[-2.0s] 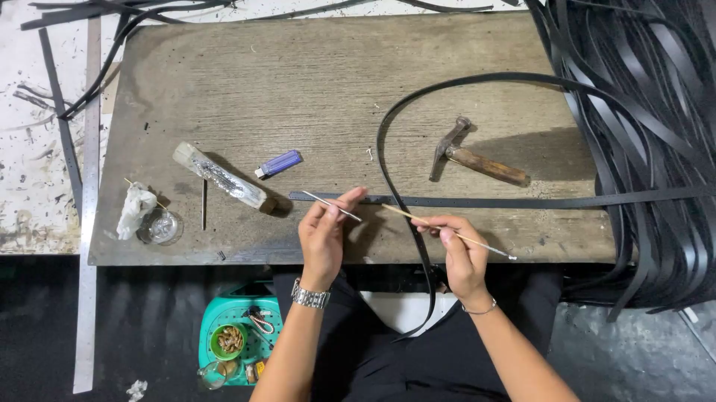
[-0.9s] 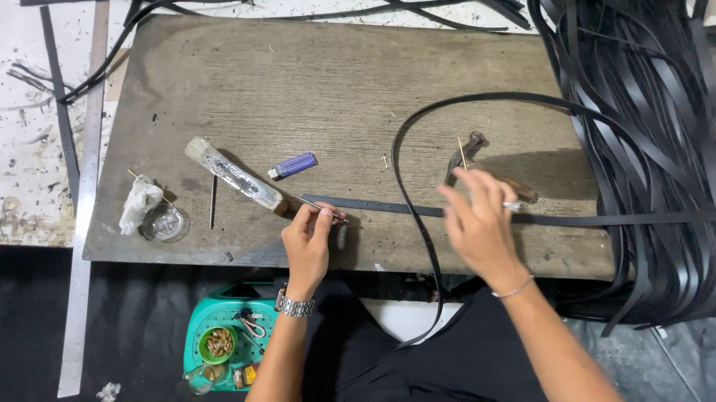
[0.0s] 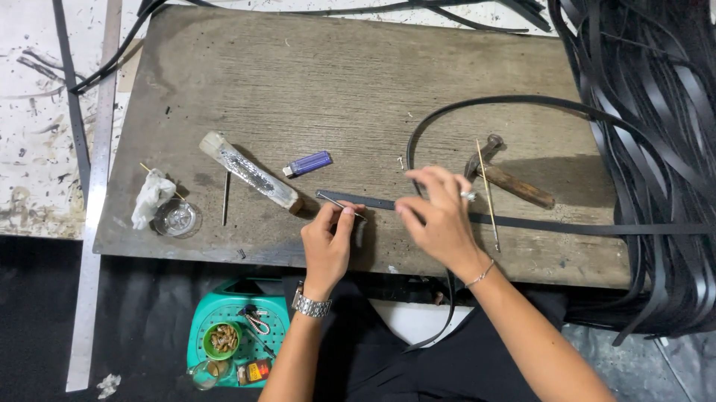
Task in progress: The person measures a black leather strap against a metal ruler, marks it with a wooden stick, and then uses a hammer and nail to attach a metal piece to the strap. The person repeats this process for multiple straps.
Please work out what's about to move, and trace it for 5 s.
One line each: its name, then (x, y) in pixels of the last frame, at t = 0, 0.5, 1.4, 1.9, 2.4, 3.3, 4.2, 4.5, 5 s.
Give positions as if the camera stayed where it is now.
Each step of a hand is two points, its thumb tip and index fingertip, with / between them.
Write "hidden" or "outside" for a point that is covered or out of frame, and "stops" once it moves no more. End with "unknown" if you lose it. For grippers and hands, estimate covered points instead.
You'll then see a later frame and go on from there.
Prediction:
right hand: (397, 203)/(399, 205) (395, 180)/(400, 179) (395, 189)/(399, 193) (384, 209)/(387, 210) (362, 186)/(370, 189) (402, 281)/(383, 256) (404, 307)/(397, 287) (403, 312)/(399, 302) (466, 271)/(459, 258)

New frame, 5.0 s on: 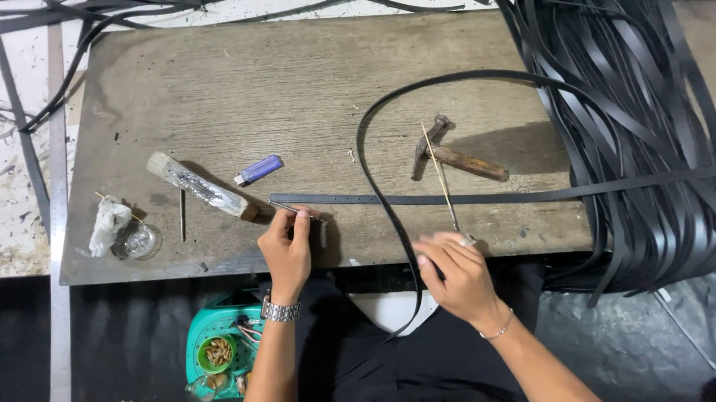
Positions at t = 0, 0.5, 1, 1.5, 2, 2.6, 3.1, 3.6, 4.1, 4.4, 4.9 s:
slim silver metal pin: (298, 211) (300, 211) (300, 213) (300, 212) (298, 211) (325, 210) (345, 214) (338, 214) stops
black leather strap: (394, 94) (394, 94) (394, 94) (394, 94) (394, 94) (391, 93) (391, 93) (378, 101) (339, 83) outside outside
left hand: (299, 211)/(311, 214) (302, 211)/(312, 213) (301, 212)/(311, 213) (302, 212)/(313, 216) (302, 211)/(313, 221) (331, 222)/(324, 228) (335, 219)/(336, 212) (355, 200)/(384, 202) (315, 51)/(349, 53) outside outside
right hand: (416, 256)/(409, 243) (438, 258)/(424, 254) (437, 258)/(418, 252) (394, 277)/(374, 261) (444, 255)/(436, 253) (414, 280)/(414, 272) (413, 280)/(413, 264) (423, 255)/(416, 246) (542, 142)/(524, 138) (581, 42)/(564, 46) outside

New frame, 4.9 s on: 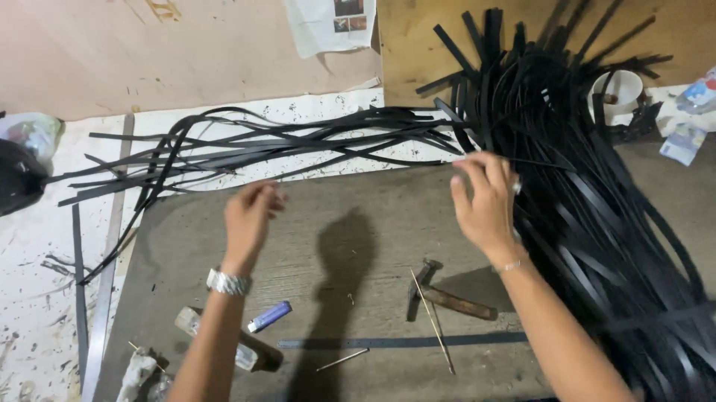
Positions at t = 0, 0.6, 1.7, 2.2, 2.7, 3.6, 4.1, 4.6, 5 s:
thin wooden stick: (432, 320) (432, 313) (447, 322) (442, 318) (438, 311) (347, 299) stops
slim silver metal pin: (342, 360) (350, 357) (337, 337) (343, 337) (340, 340) (350, 325) (338, 327) stops
left hand: (272, 189)/(278, 186) (359, 375)/(359, 361) (333, 342)/(335, 340) (339, 344)/(340, 344) (343, 344)/(341, 343) (347, 332)/(348, 330) (440, 373)/(448, 363) outside outside
right hand: (455, 177)/(454, 167) (450, 360)/(454, 360) (471, 355)/(473, 358) (468, 349)/(469, 349) (466, 348)/(468, 347) (442, 365)/(437, 361) outside outside outside

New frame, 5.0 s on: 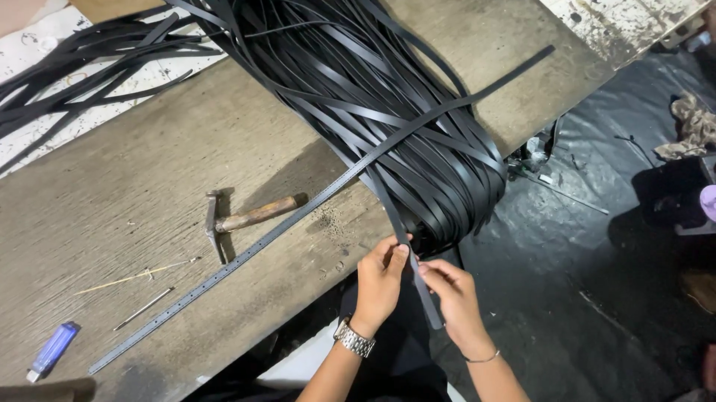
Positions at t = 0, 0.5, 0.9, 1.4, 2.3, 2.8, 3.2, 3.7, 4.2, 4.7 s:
black leather strap: (364, 170) (383, 185) (390, 205) (387, 212) (350, 222) (354, 231) (345, 238) (355, 262) (331, 259) (351, 248)
left hand: (404, 245)/(411, 237) (429, 268)/(434, 265) (406, 267)/(409, 256) (404, 291)/(407, 313) (311, 309)/(309, 281) (318, 300)/(318, 276) (320, 293)/(322, 294) (337, 283)/(337, 285) (316, 266)/(309, 278) (311, 256)/(304, 272)
right hand: (422, 269)/(415, 274) (408, 240)/(402, 237) (422, 275)/(417, 287) (431, 246)/(382, 251) (333, 278)/(328, 270) (353, 269)/(348, 272) (349, 248)/(337, 251) (348, 266)/(348, 278) (424, 227)/(418, 227) (525, 214)/(505, 220)

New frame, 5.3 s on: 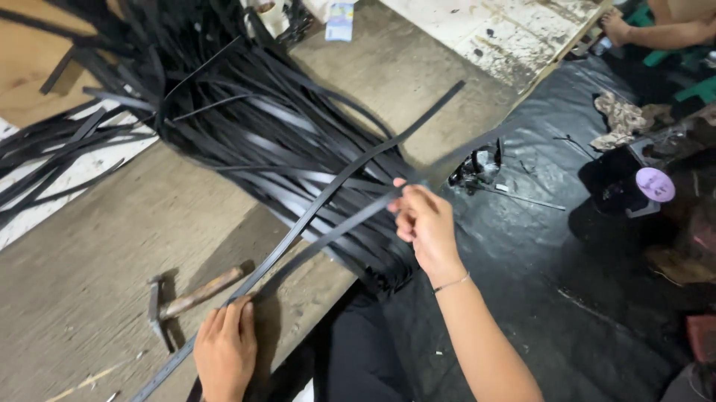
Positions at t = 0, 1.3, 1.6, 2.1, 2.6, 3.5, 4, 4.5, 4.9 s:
black leather strap with punched holes: (283, 246) (283, 246) (283, 246) (283, 246) (283, 246) (289, 247) (301, 264) (290, 271) (287, 276)
black leather strap: (274, 281) (231, 330) (218, 347) (248, 317) (258, 303) (244, 312) (265, 314) stops
left hand: (250, 307)/(248, 301) (193, 384)/(185, 364) outside outside outside outside outside outside outside
right hand: (403, 190)/(391, 187) (265, 328)/(254, 294) (265, 330)/(254, 298) (283, 310)/(280, 273) (230, 378)/(216, 353) (193, 350)/(190, 339) (209, 366)/(205, 359) (200, 368)/(196, 366) (199, 369)/(193, 365)

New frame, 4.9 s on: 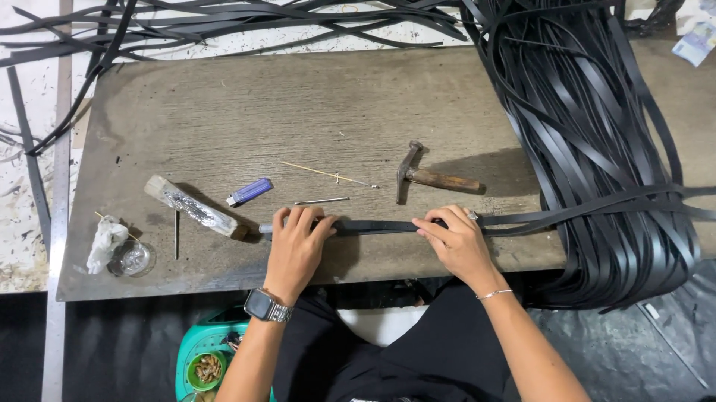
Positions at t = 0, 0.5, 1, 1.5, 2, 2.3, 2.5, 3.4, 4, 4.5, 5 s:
black leather strap: (516, 231) (514, 231) (508, 228) (525, 225) (522, 218) (522, 218) (522, 217) hidden hidden hidden hidden
left hand: (334, 229)/(333, 219) (329, 237)/(331, 228) (327, 239)/(328, 231) (329, 236)/(332, 227) (331, 235)/(336, 228) (333, 236)/(338, 228) (332, 235)/(337, 228) (325, 240)/(324, 230) (324, 241)/(322, 231) (323, 240)/(322, 230) (318, 241)/(320, 231)
right hand: (419, 229)/(416, 224) (421, 230)/(416, 227) (450, 225)/(439, 226) (459, 227)/(457, 219) (476, 223)/(473, 219) (479, 224)/(477, 218) (454, 227)/(452, 219) (446, 225)/(441, 219) stops

